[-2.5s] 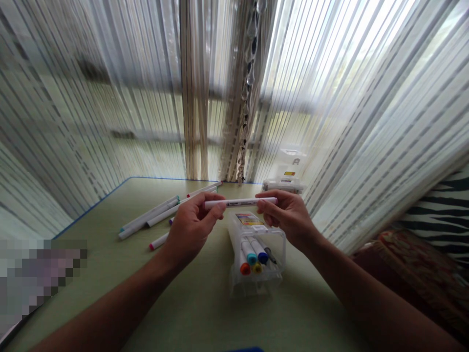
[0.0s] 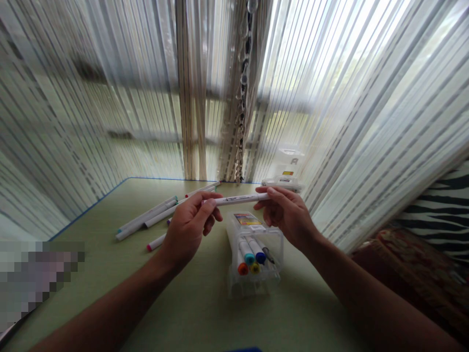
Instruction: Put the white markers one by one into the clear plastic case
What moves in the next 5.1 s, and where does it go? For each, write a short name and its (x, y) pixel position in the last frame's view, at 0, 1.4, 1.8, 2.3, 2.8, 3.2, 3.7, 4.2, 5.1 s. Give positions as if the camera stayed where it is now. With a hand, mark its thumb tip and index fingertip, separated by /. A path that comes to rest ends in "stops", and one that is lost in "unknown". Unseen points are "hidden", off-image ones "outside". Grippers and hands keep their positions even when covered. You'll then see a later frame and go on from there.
left hand: (218, 200)/(222, 200) (218, 198)/(223, 199) (211, 196)/(221, 198) (221, 199)/(222, 199) (229, 206)/(225, 204) (225, 202)/(224, 204) (215, 196)/(224, 199) (218, 198)/(224, 200) (232, 209)/(227, 206)
right hand: (267, 189)/(256, 192) (265, 192)/(255, 194) (269, 190)/(255, 193) (260, 195)/(256, 194) (256, 201)/(255, 199) (260, 195)/(254, 197) (265, 189)/(254, 191) (267, 188)/(255, 191) (255, 199)/(257, 200)

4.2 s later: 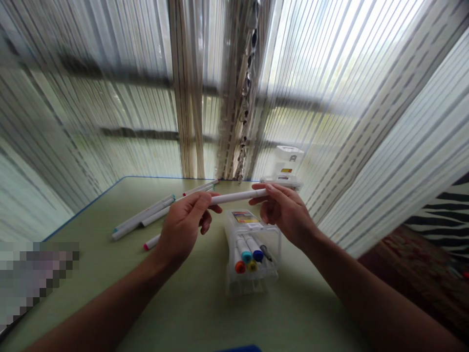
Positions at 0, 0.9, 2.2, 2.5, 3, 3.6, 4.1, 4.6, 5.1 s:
left hand: (215, 196)/(221, 198) (229, 207)/(225, 204) (212, 193)/(219, 195) (213, 192)/(218, 198) (226, 204)/(222, 201) (226, 203)/(222, 203) (220, 196)/(220, 196) (209, 191)/(218, 193) (211, 191)/(217, 193)
right hand: (265, 185)/(253, 188) (253, 197)/(254, 197) (266, 184)/(254, 190) (266, 183)/(254, 191) (258, 193)/(257, 193) (257, 193)/(256, 194) (261, 187)/(255, 190) (266, 185)/(256, 187) (267, 183)/(257, 187)

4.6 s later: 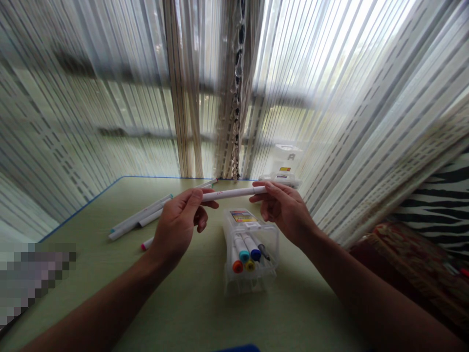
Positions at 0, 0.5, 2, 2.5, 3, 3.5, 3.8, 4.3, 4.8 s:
left hand: (207, 190)/(215, 192) (208, 190)/(214, 192) (216, 197)/(216, 198) (204, 193)/(214, 196) (210, 191)/(215, 195) (221, 200)/(218, 199) (226, 205)/(218, 205) (225, 203)/(219, 202) (214, 194)/(213, 194)
right hand: (264, 183)/(253, 186) (265, 182)/(255, 186) (258, 190)/(255, 194) (262, 187)/(254, 190) (264, 183)/(255, 189) (257, 191)/(255, 193) (253, 197)/(253, 195) (254, 195)/(253, 196) (258, 189)/(255, 192)

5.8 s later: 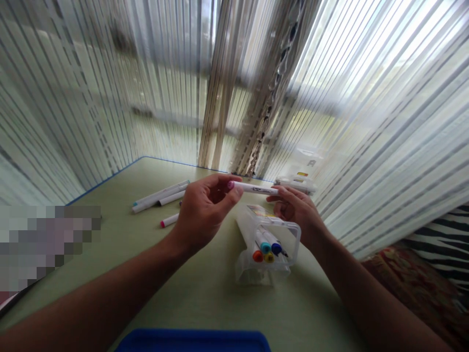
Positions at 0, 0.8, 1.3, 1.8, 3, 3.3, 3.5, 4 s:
left hand: (247, 193)/(244, 183) (243, 195)/(235, 190) (248, 197)/(239, 192) (249, 197)/(240, 194) (245, 198)/(234, 195) stops
right hand: (278, 187)/(272, 190) (284, 187)/(281, 191) (280, 188)/(276, 193) (286, 187)/(284, 192) (282, 202)/(284, 198) (278, 203)/(282, 197) (278, 201)/(283, 196) (279, 195)/(282, 196)

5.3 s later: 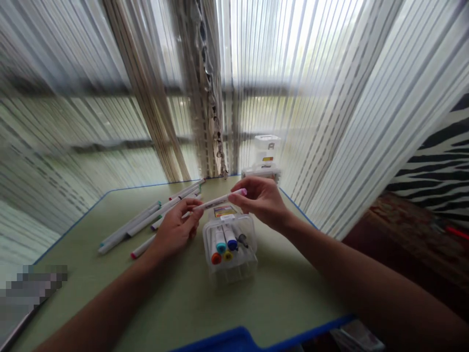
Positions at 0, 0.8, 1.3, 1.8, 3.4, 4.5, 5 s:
white marker with purple ends: (219, 200) (215, 196) (214, 196) (216, 200) (227, 212) (301, 275) (285, 277)
left hand: (209, 208)/(203, 207) (193, 201)/(197, 199) (193, 197)/(196, 201) (204, 204)/(202, 204) (181, 199)/(193, 194) (191, 208)/(203, 206) (194, 210)/(205, 208)
right hand: (227, 201)/(234, 196) (240, 184)/(235, 188) (236, 186)/(236, 187) (233, 189)/(236, 193) (280, 235)/(257, 228) unknown

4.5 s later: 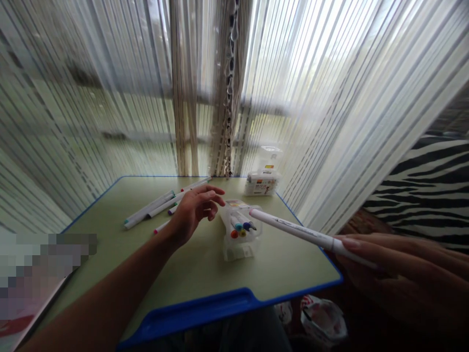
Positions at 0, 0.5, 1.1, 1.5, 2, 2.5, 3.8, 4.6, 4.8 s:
white marker with purple ends: (300, 232) (290, 235) (274, 230) (262, 227) (255, 223) (252, 219) stops
white marker with pink ends: (166, 225) (166, 225) (166, 225) (166, 225) (166, 225) (166, 225) (185, 208) (219, 187) (234, 193)
left hand: (218, 195)/(223, 195) (220, 197)/(226, 197) (218, 196)/(226, 198) (219, 197)/(227, 200) (217, 197)/(226, 199) (218, 195)/(227, 199) (191, 206)/(189, 206) (217, 193)/(220, 188) (229, 202)/(234, 194)
right hand: (366, 275)/(350, 247) (327, 260)/(316, 247) (295, 245)/(288, 240) (277, 242)/(275, 239) (263, 236)/(259, 227) (256, 233)/(257, 229) (259, 171)/(261, 186) (250, 186)/(244, 178) (243, 195)/(238, 189)

